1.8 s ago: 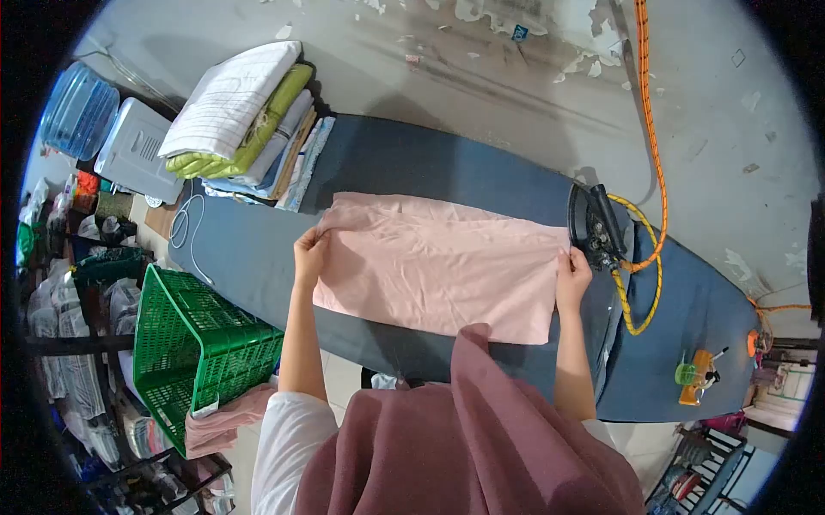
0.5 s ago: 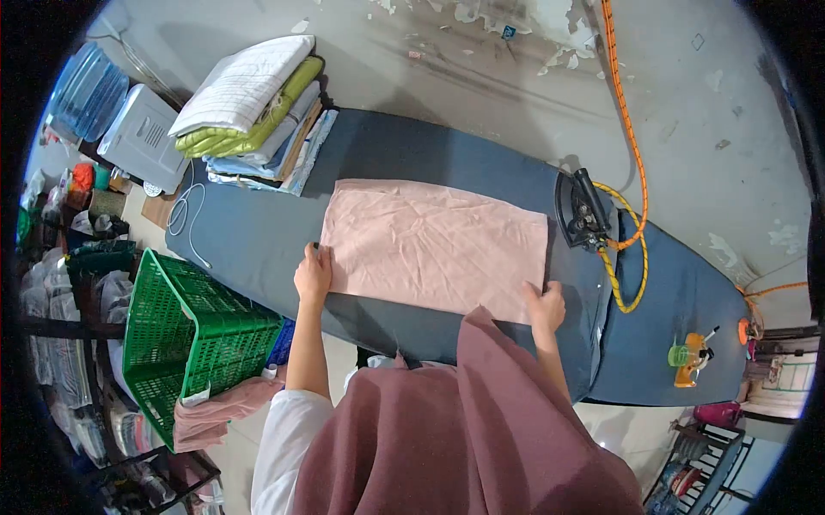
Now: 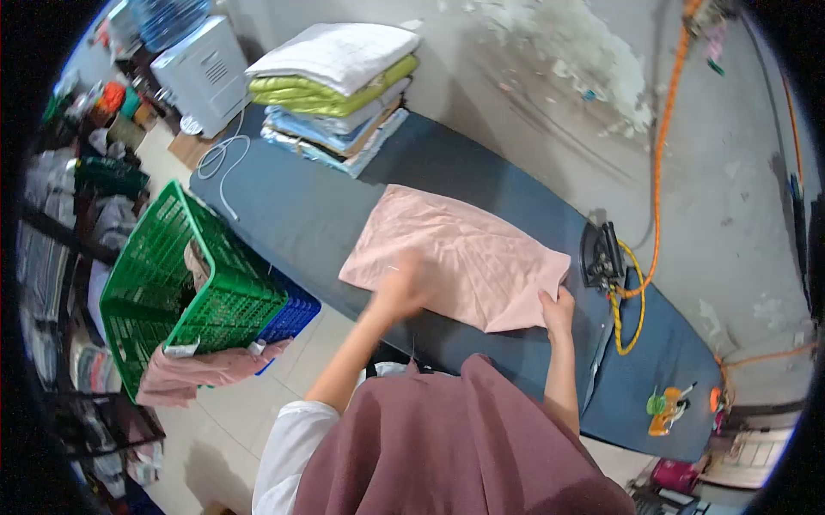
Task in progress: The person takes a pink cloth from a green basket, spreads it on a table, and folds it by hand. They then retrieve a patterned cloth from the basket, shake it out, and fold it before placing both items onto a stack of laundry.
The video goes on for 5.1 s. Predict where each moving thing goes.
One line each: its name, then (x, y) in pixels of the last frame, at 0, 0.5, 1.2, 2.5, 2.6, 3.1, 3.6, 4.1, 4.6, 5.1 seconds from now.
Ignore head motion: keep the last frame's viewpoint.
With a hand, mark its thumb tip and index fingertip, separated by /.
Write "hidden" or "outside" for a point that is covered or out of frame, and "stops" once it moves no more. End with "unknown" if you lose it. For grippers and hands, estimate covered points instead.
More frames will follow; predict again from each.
light pink satin cloth: (458, 257) (407, 244) (412, 240) (496, 285) (492, 291) (454, 259) (456, 246) (452, 250) stops
left hand: (423, 291)/(414, 254) (423, 300)/(433, 306) (357, 267)/(355, 273) (348, 200)/(364, 179) (328, 206)/(337, 187) (342, 140)/(338, 127) (377, 254)/(366, 226) (339, 240)/(331, 246) (337, 226)/(337, 228) (334, 251)/(331, 246)
right hand: (539, 291)/(543, 285) (386, 226)/(394, 217) (435, 287)/(461, 276) (652, 310)/(647, 306) (648, 311)/(641, 311) (605, 284)/(606, 279) (522, 324)/(538, 318) (538, 325)/(539, 329) (485, 320)/(502, 303) (531, 338)/(533, 330)

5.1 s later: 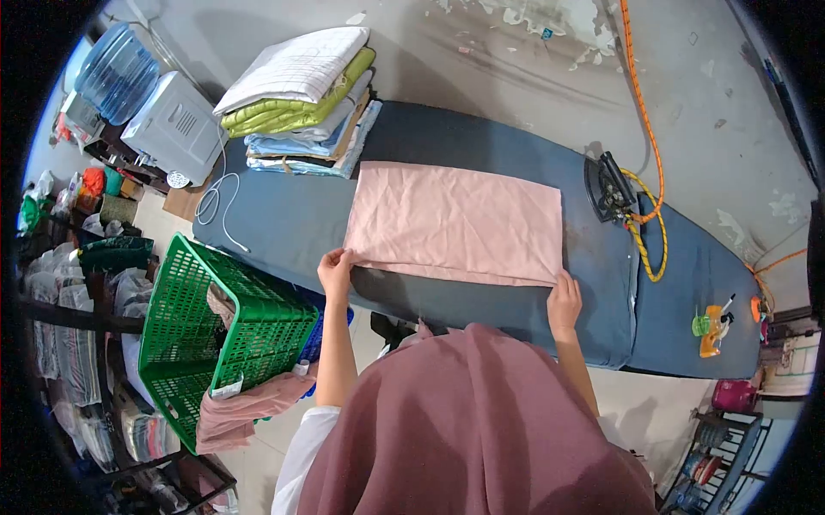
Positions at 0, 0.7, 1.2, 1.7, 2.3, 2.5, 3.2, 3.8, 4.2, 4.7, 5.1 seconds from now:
light pink satin cloth: (456, 224) (456, 226) (475, 221) (463, 223) (476, 227) (473, 229) (498, 216) (532, 167) (505, 162) (491, 148) (503, 118)
left hand: (347, 252)/(343, 248) (407, 274)/(395, 245) (347, 218)/(351, 207) (331, 168)/(332, 158) (422, 279)/(426, 271) (415, 293)/(420, 282) (364, 227)/(364, 227) (274, 87)/(279, 85) (218, 55)/(226, 52) (263, 59)/(267, 62) (295, 23)/(294, 18)
right hand: (561, 285)/(560, 276) (565, 287)/(566, 280) (628, 237)/(624, 223) (637, 187)/(633, 174) (615, 184)/(612, 176) (609, 184)/(605, 176) (636, 183)/(631, 178) (756, 188)/(753, 177) (738, 174)/(737, 168) (723, 130)/(724, 122) (725, 109)/(723, 104)

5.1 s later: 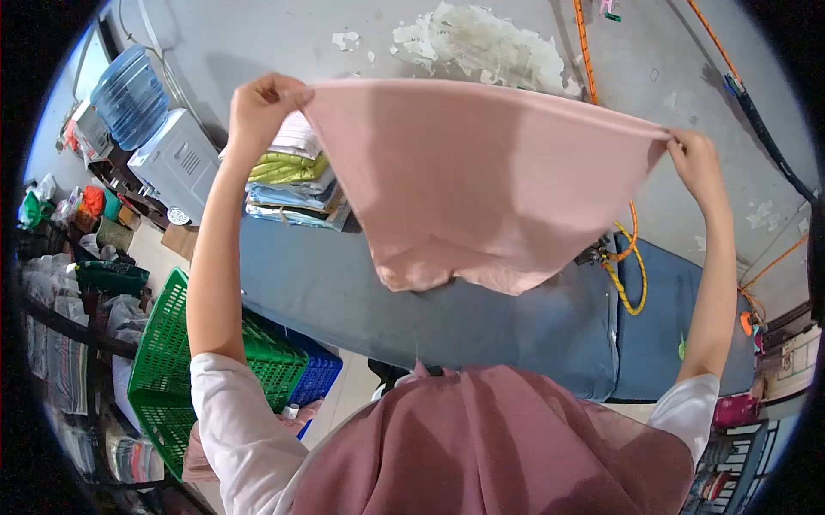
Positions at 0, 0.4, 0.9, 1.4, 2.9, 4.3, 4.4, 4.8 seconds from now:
light pink satin cloth: (470, 178) (448, 138) (467, 170) (483, 113) (451, 268) (459, 284) (458, 289) (447, 279)
left hand: (301, 90)/(300, 84) (245, 67)/(253, 56) (282, 77)/(293, 74) (270, 59)/(276, 47) (397, 257)/(387, 234) (321, 243)/(323, 241) (315, 204)/(318, 201) (438, 244)/(431, 219)
right hand: (677, 138)/(676, 134) (690, 143)/(688, 138) (667, 135)/(665, 129) (689, 107)/(688, 101) (512, 277)/(524, 257) (582, 304)/(581, 296) (589, 296)/(588, 289) (545, 300)/(541, 308)

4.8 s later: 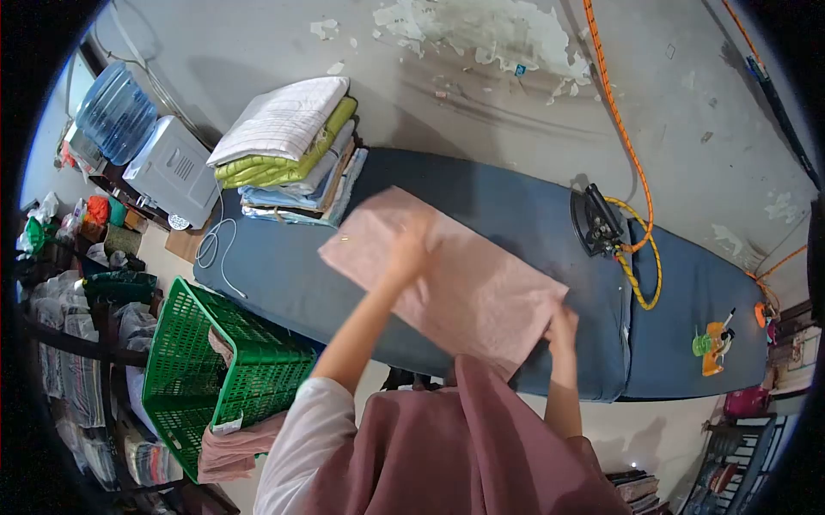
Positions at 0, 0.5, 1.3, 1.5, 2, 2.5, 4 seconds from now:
light pink satin cloth: (447, 279) (418, 256) (399, 233) (406, 258) (413, 267) (397, 263) (274, 121)
left hand: (435, 242)/(427, 215) (445, 312)/(448, 293) (384, 275)/(391, 278) (393, 300)/(390, 301) (404, 320)/(387, 317) (385, 292)/(388, 291) (278, 118)/(271, 106)
right hand: (553, 299)/(549, 306) (474, 244)/(483, 224) (461, 206)/(464, 209) (468, 234)/(472, 232) (486, 250)/(492, 237) (445, 235)/(449, 235) (281, 119)/(295, 103)

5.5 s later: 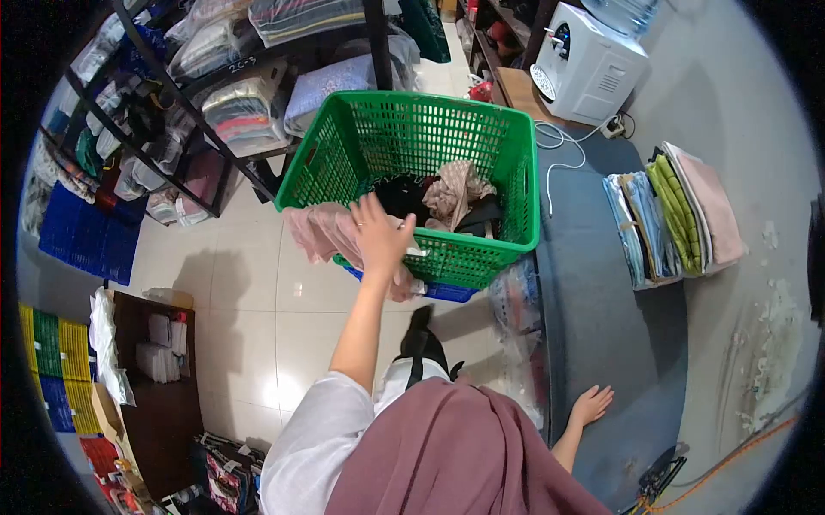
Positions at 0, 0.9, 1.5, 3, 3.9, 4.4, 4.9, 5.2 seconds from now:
long sheer pink cloth: (342, 238) (534, 260) (601, 303) (585, 387) (544, 366) (391, 363) (370, 360) (439, 344)
left hand: (409, 218)/(376, 195) (459, 210)/(471, 166) (589, 146)/(590, 148) (598, 385)/(599, 378) (390, 313)/(391, 301) (156, 369)/(158, 364) (176, 346)/(173, 323) (213, 250)/(216, 235)
right hand: (596, 387)/(609, 388) (580, 231)/(606, 226) (723, 404)/(721, 402) (630, 408)/(642, 394) (531, 450)/(537, 443) (376, 456)/(381, 450) (550, 434)/(550, 420) (667, 483)/(671, 475)

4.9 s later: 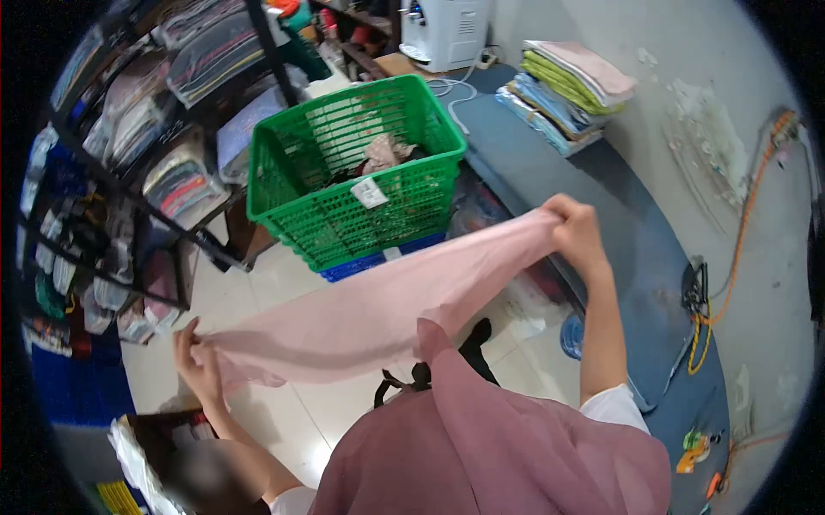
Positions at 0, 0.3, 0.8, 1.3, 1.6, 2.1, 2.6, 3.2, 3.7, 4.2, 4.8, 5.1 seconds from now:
long sheer pink cloth: (387, 306) (451, 250) (525, 262) (522, 256) (520, 274) (522, 369) (603, 303) (643, 253) (598, 313) (619, 278) (617, 232) (639, 243)
left hand: (205, 349)/(196, 321) (225, 215)/(226, 198) (227, 168)/(232, 165) (199, 224)/(205, 208) (181, 254)/(181, 240) (155, 293)/(165, 294) (291, 136)/(284, 149) (565, 110)/(560, 109) (579, 170)/(573, 159) (565, 159)/(561, 161) (547, 158)/(546, 160) (596, 199)/(598, 201)
right hand: (556, 222)/(548, 212) (681, 216)/(678, 208) (720, 260)/(712, 255) (726, 232)/(719, 222) (740, 282)/(740, 269) (737, 448)/(746, 437) (756, 439)/(760, 437) (766, 363)/(763, 364) (753, 361)/(751, 367) (730, 319)/(728, 323) (697, 238)/(693, 241) (644, 205)/(642, 207)

